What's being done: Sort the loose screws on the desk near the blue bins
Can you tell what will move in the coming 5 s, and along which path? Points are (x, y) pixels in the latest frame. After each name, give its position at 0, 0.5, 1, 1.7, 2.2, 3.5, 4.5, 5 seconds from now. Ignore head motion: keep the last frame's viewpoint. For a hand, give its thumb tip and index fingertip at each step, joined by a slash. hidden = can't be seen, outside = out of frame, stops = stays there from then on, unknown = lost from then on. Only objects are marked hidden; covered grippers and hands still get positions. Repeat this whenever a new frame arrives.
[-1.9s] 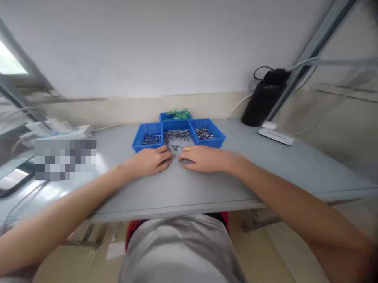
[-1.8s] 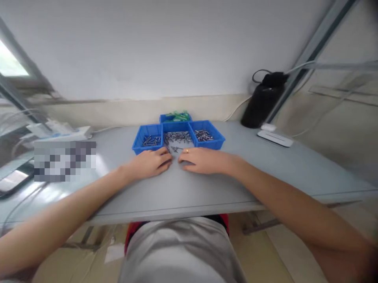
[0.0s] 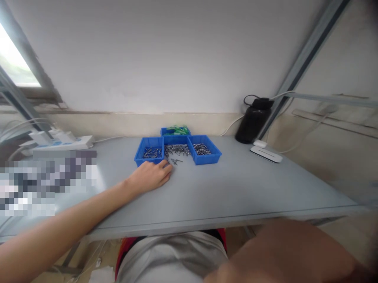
left hand: (169, 173)/(168, 169) (170, 174)/(168, 171) (171, 174)/(171, 171) (171, 177)/(171, 175) (173, 182)/(174, 182) (172, 179)/(170, 178) (175, 178)/(171, 178) (175, 178)/(174, 177)

